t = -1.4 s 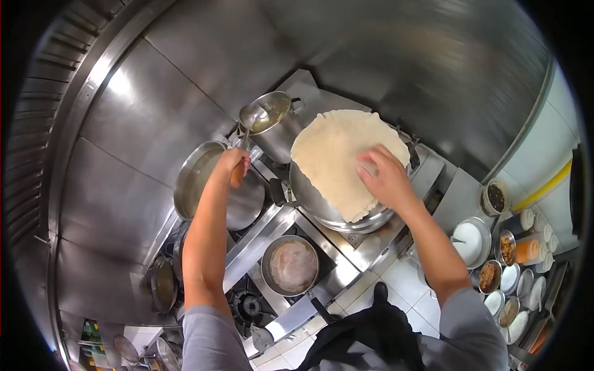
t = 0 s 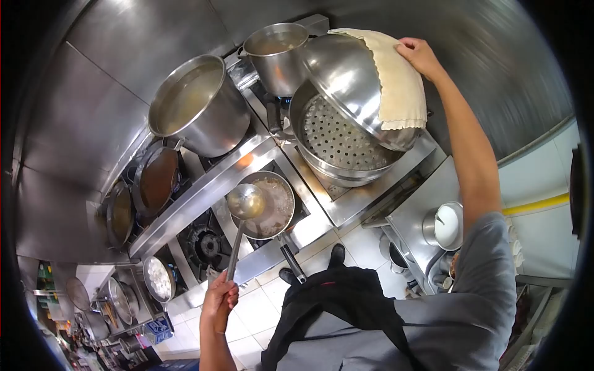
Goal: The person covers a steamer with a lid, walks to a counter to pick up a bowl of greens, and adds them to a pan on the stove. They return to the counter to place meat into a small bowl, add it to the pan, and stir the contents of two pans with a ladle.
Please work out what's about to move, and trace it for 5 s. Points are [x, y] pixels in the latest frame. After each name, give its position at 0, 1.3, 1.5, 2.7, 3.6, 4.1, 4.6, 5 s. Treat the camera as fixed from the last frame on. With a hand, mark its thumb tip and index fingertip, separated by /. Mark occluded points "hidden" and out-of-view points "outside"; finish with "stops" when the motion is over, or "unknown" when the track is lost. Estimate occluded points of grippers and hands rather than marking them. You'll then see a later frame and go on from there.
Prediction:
domed steel steamer lid: [357, 85] [349, 119] [341, 118] hidden hidden hidden hidden [342, 123]
beige cloth: [397, 79] [360, 104] [349, 102] hidden hidden hidden hidden [346, 115]
steel ladle with wooden handle: [239, 232] [217, 241] [219, 243] hidden hidden hidden hidden [218, 249]
left hand: [234, 283]/[235, 272] [247, 258]/[246, 258] [250, 271]/[244, 265] outside outside outside outside outside
right hand: [398, 48]/[398, 47] [340, 79]/[349, 56] [307, 162]/[304, 145] outside outside outside outside outside/[209, 367]

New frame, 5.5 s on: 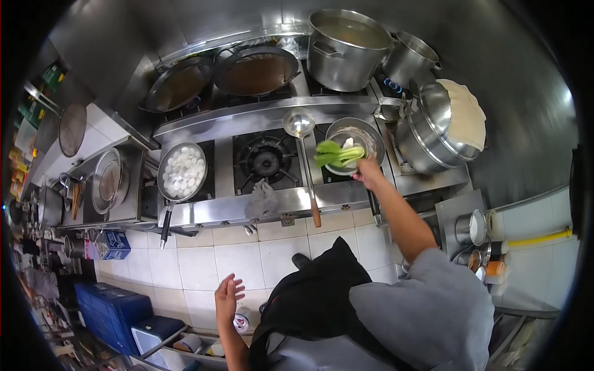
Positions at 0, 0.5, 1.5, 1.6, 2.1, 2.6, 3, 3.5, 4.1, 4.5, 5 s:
small steel bowl: [347, 151] [358, 145] [230, 317] [222, 339] outside outside outside outside outside outside outside
bunch of bok choy greens: [338, 154] [349, 153] [333, 187] [333, 187] hidden hidden hidden hidden hidden hidden hidden
left hand: [232, 280]/[235, 276] [241, 315]/[243, 312] [232, 323]/[224, 315] [226, 333]/[219, 327] outside outside outside outside outside outside outside
right hand: [357, 162]/[355, 154] [370, 150]/[370, 131] [248, 285]/[237, 277] [230, 316]/[217, 305] [231, 302]/[228, 297] [214, 301]/[214, 296] [197, 311]/[199, 308] [196, 316]/[198, 312] [222, 330]/[223, 329] [218, 332]/[218, 330] [218, 333]/[219, 330]

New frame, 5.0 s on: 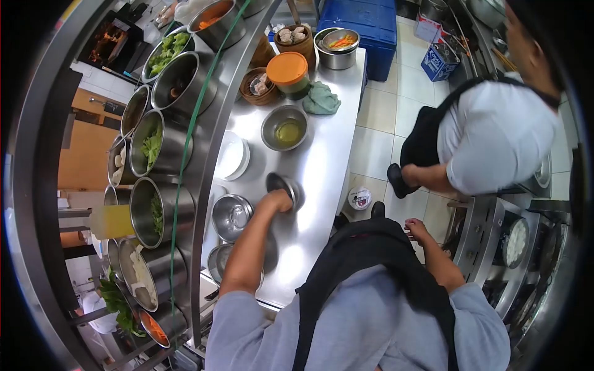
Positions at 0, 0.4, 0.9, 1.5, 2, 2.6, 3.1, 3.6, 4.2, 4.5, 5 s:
small steel bowl: [282, 190] [293, 198] [286, 194] [279, 198] [274, 207] [269, 195] [270, 208] [231, 225] stops
left hand: [286, 201]/[287, 198] [291, 204]/[288, 203] [297, 205]/[292, 207] [294, 211]/[291, 210] [289, 216]/[287, 212] [292, 204]/[289, 204] [288, 223]/[289, 224] [314, 254]/[306, 249] [278, 292]/[270, 301] [278, 293]/[269, 302] unknown
right hand: [407, 224]/[406, 222] [411, 227]/[410, 226] [427, 214]/[424, 214] [438, 202]/[436, 201] [436, 190]/[433, 190] [436, 190]/[434, 189] [431, 181]/[428, 180] [378, 160]/[375, 167] [348, 122]/[355, 130] stops

